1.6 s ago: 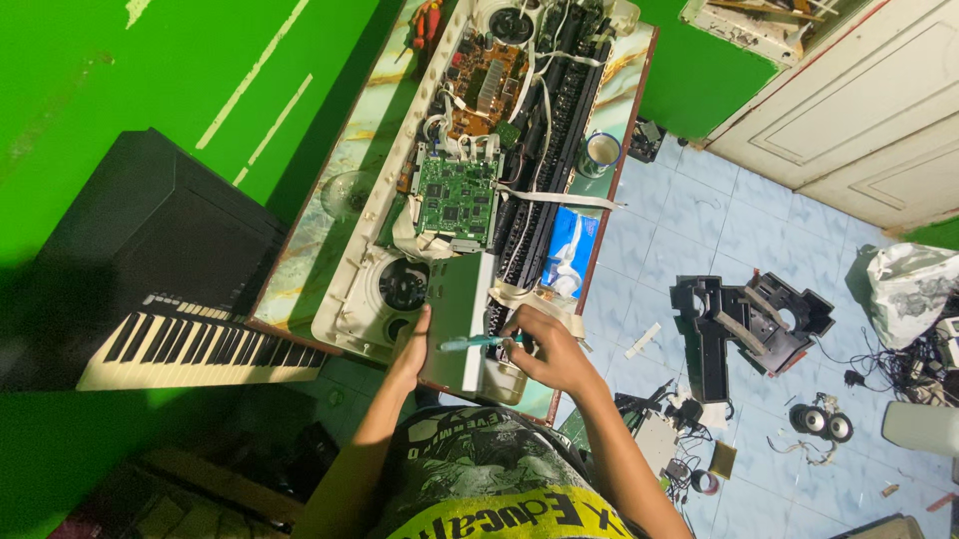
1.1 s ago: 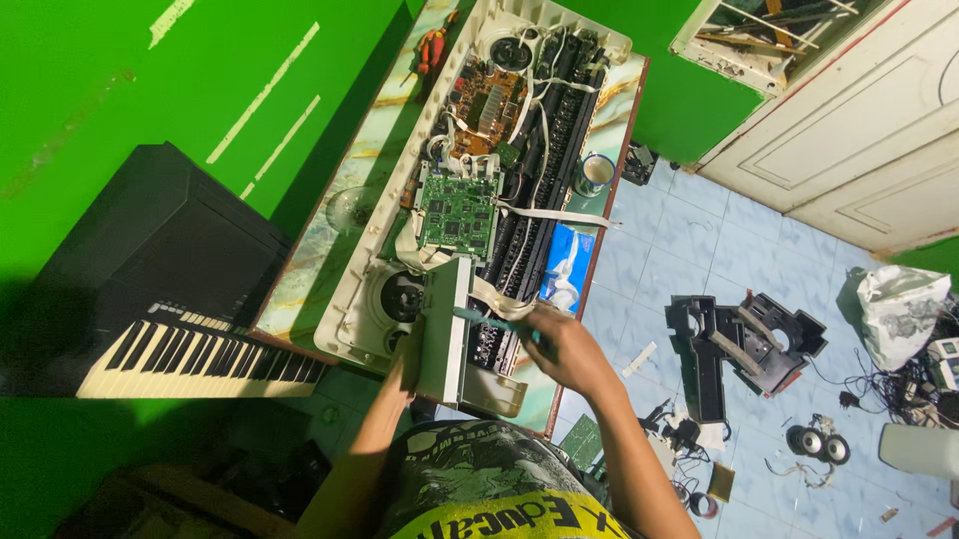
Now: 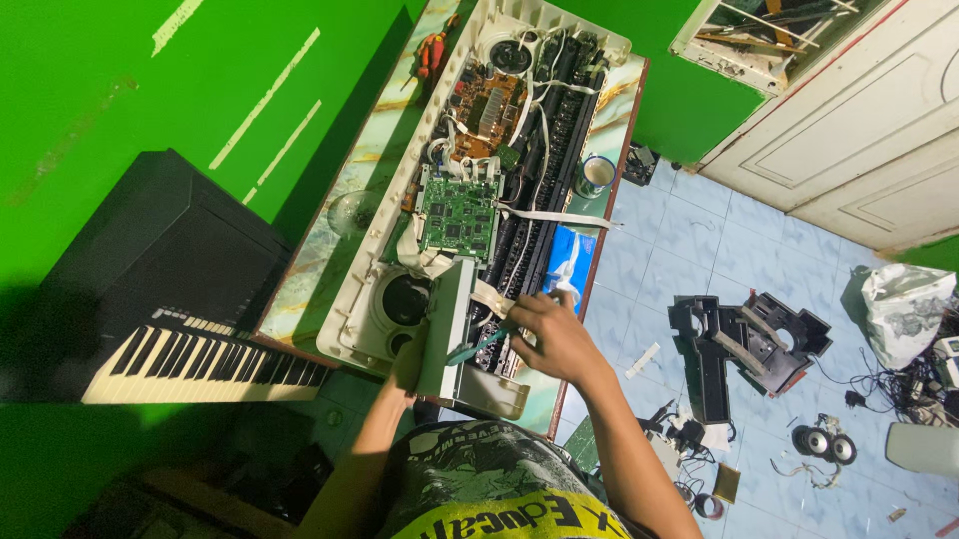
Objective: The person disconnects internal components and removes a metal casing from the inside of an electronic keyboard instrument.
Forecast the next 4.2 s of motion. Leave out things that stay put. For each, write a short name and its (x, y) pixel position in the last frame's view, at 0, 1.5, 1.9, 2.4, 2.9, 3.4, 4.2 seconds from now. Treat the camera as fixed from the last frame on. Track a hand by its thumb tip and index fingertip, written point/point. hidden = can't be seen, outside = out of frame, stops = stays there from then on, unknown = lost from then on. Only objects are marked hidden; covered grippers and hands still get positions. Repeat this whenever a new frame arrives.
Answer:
grey metal casing: (447, 329) (451, 364) (452, 358) (449, 361) (447, 341) stops
teal toothbrush: (487, 341) (460, 352) (489, 304) (488, 299) (481, 310) (481, 305) (498, 305)
left hand: (426, 321)/(451, 340) (441, 315)/(465, 336) (432, 323)/(455, 343) (426, 330)/(449, 349) (413, 340)/(434, 359) (422, 309)/(446, 326) (412, 328)/(436, 346)
right hand: (517, 342)/(512, 324) (457, 345)/(463, 318) (498, 283)/(507, 275) (502, 278)/(511, 273) (494, 289)/(504, 304) (495, 317)/(501, 320) (515, 312)/(521, 315)

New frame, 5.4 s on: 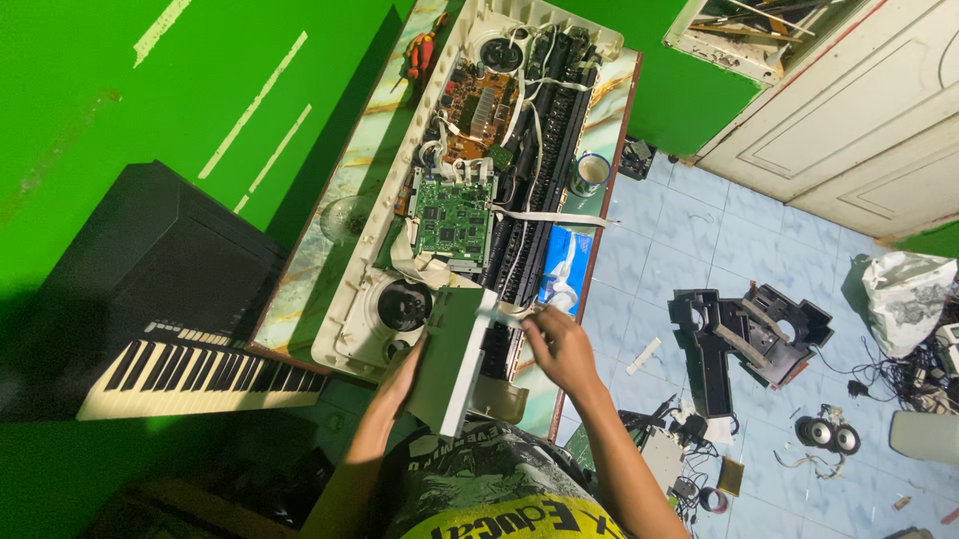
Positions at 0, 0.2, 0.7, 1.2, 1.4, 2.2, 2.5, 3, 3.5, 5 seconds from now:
grey metal casing: (451, 358) (459, 355) (472, 334) (468, 332) (464, 336) (471, 345) (476, 339) (483, 330) (474, 323) (443, 292)
teal toothbrush: (511, 320) (525, 295) (525, 294) (505, 311) (491, 353) (505, 317) (517, 295) (492, 312) (478, 381) (469, 361)
left hand: (425, 337)/(432, 344) (426, 334)/(423, 348) (432, 343)/(439, 342) (431, 344)/(436, 339) (426, 346)/(420, 328) (441, 358)/(436, 342) (446, 352)/(442, 336) (436, 331)/(446, 334) (423, 322)/(437, 320) (400, 324)/(409, 311)
right hand: (526, 325)/(531, 326) (541, 308)/(542, 319) (517, 319)/(528, 316) (524, 326)/(532, 313) (517, 361)/(517, 348) (524, 337)/(524, 324) (534, 321)/(535, 307) (513, 336)/(507, 316) (501, 386)/(490, 374) (483, 372)/(484, 372)

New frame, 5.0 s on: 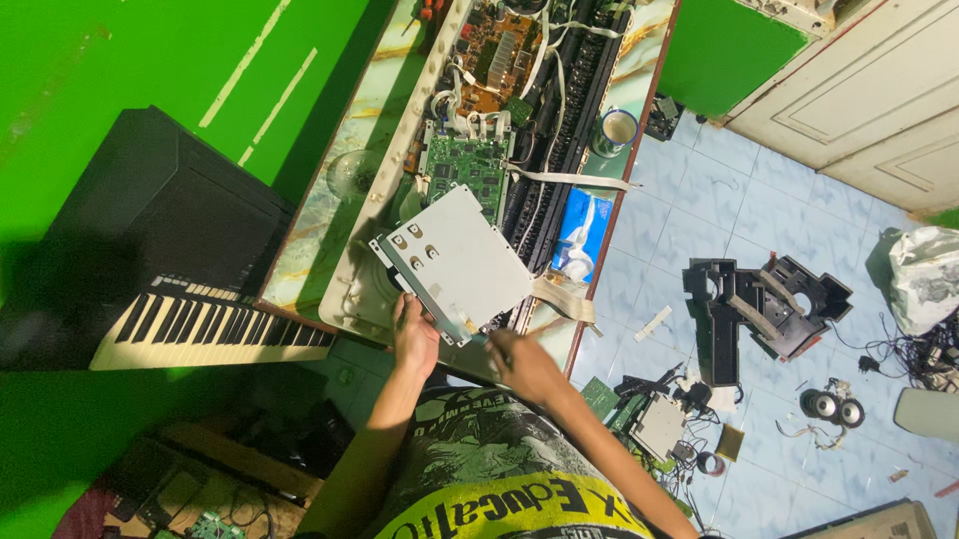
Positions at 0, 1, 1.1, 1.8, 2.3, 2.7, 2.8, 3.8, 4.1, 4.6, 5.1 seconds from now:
grey metal casing: (453, 264) (445, 264) (447, 264) (447, 273) (459, 277) (462, 284) (457, 286) (465, 263) (464, 282) (455, 290) (432, 261)
teal toothbrush: (477, 337) (517, 302) (495, 313) (514, 296) (458, 325) (460, 327) (501, 299) (540, 275) (540, 267) (528, 271) (479, 342)
left hand: (407, 295)/(416, 281) (403, 296)/(408, 286) (404, 295)/(412, 286) (402, 302)/(407, 290) (411, 302)/(418, 292) (413, 304)/(425, 296) (411, 307)/(421, 297) (397, 306)/(426, 281) (359, 316)/(432, 299) (435, 328)/(444, 320) (420, 306)/(436, 301)
right hand: (490, 350)/(491, 348) (522, 319)/(523, 328) (507, 333)/(505, 338) (519, 318)/(515, 326) (474, 343)/(472, 347) (480, 342)/(477, 339) (509, 320)/(508, 322) (518, 305)/(522, 292) (531, 296)/(525, 297) (532, 287)/(536, 263) (508, 351)/(497, 339)

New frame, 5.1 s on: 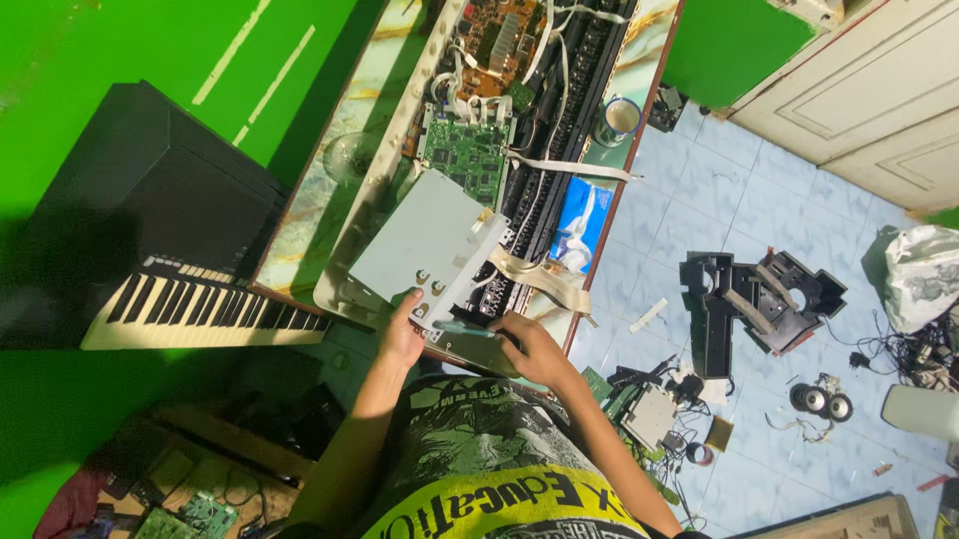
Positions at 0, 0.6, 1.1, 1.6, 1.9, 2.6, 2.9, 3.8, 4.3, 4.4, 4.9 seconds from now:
grey metal casing: (429, 249) (433, 259) (425, 252) (425, 253) (431, 248) (428, 238) (426, 238) (430, 253) (426, 275) stops
teal toothbrush: (474, 331) (500, 293) (466, 330) (491, 309) (488, 316) (480, 314) (478, 313) (506, 310) (487, 315) (468, 327) (508, 307)
left hand: (416, 293)/(431, 288) (421, 298)/(436, 291) (420, 295)/(432, 290) (419, 300)/(405, 284) (420, 295)/(408, 279) (423, 285)/(407, 271) (422, 285)/(404, 272) (417, 298)/(413, 284) (400, 312)/(420, 305) (400, 313)/(420, 304) (393, 315)/(410, 303)
right hand: (503, 341)/(492, 328) (516, 311)/(514, 304) (487, 343)/(482, 341) (506, 327)/(507, 316) (503, 335)/(501, 323) (495, 340)/(493, 328) (499, 335)/(496, 323) (522, 325)/(520, 322) (505, 329)/(502, 318) (495, 344)/(490, 330) (514, 323)/(516, 311)

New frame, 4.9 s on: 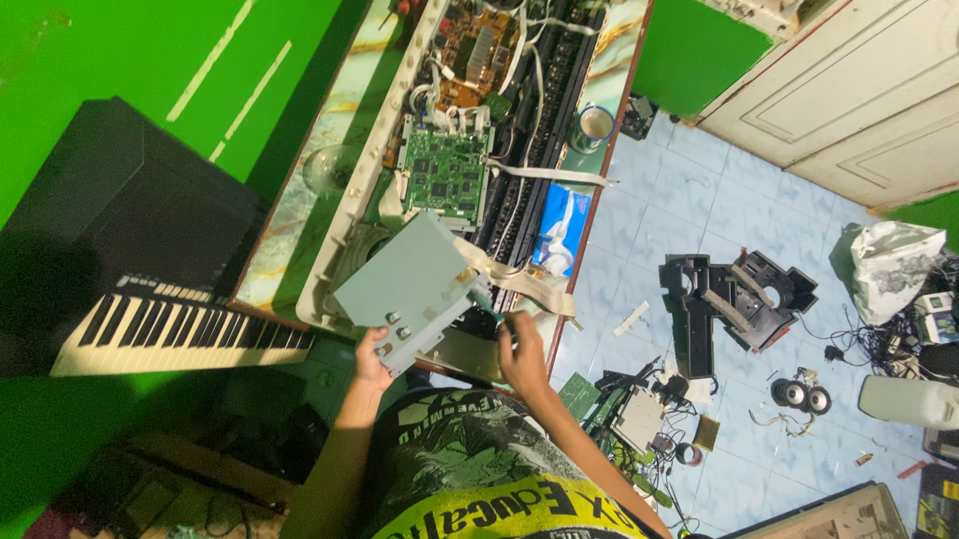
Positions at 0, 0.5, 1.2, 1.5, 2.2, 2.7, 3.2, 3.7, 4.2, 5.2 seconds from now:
grey metal casing: (409, 290) (411, 296) (411, 289) (437, 269) (434, 297) (438, 284) (417, 272) stops
teal toothbrush: (498, 314) (499, 311) (473, 322) (488, 299) (507, 293) (490, 284) (490, 290) (444, 342) (494, 295) (473, 311)
left hand: (383, 328)/(400, 316) (383, 331)/(400, 318) (398, 326)/(416, 321) (427, 312)/(414, 304) (377, 328)/(406, 322) (407, 334)/(422, 321) (414, 313)/(406, 300) (410, 301)/(419, 289) (402, 300)/(418, 291) (395, 298)/(408, 292)
right hand: (504, 330)/(505, 318) (508, 330)/(509, 322) (486, 335)/(485, 330) (465, 312)/(475, 298) (484, 310)/(480, 315) (494, 308)/(497, 293) (508, 306)/(505, 282) (475, 373)/(455, 343) (497, 329)/(496, 302) (488, 328)/(481, 310)

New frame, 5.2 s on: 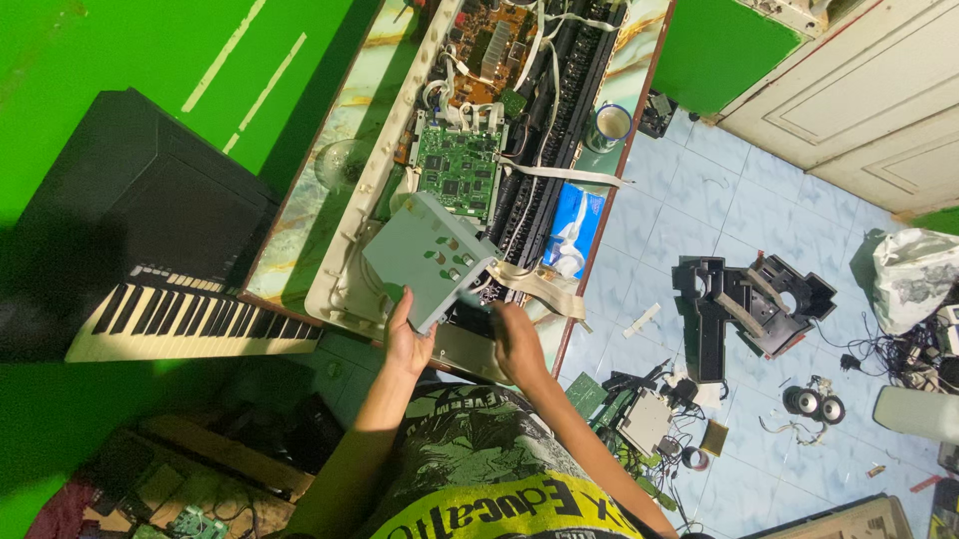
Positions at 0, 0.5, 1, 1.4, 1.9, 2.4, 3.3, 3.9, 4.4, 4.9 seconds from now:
grey metal casing: (429, 259) (439, 261) (427, 260) (430, 265) (433, 270) (428, 267) (434, 272) (448, 274) (443, 274) (437, 273)
teal toothbrush: (482, 305) (458, 317) (504, 291) (475, 315) (506, 295) (482, 300) (467, 324) (470, 337) (465, 336) (488, 325)
left hand: (405, 290)/(418, 284) (411, 293)/(424, 288) (408, 293)/(422, 286) (409, 298)/(422, 292) (414, 301)/(424, 298) (408, 300)/(417, 298) (413, 304)/(421, 300) (428, 306)/(436, 302) (427, 308)/(430, 294) (431, 315)/(425, 300)
right hand: (497, 323)/(491, 305) (487, 334)/(479, 315) (511, 316)/(510, 294) (496, 336)/(488, 316) (520, 319)/(516, 297) (499, 326)/(493, 307) (494, 347)/(486, 328) (495, 358)/(488, 344) (491, 365)/(482, 343) (506, 344)/(510, 323)

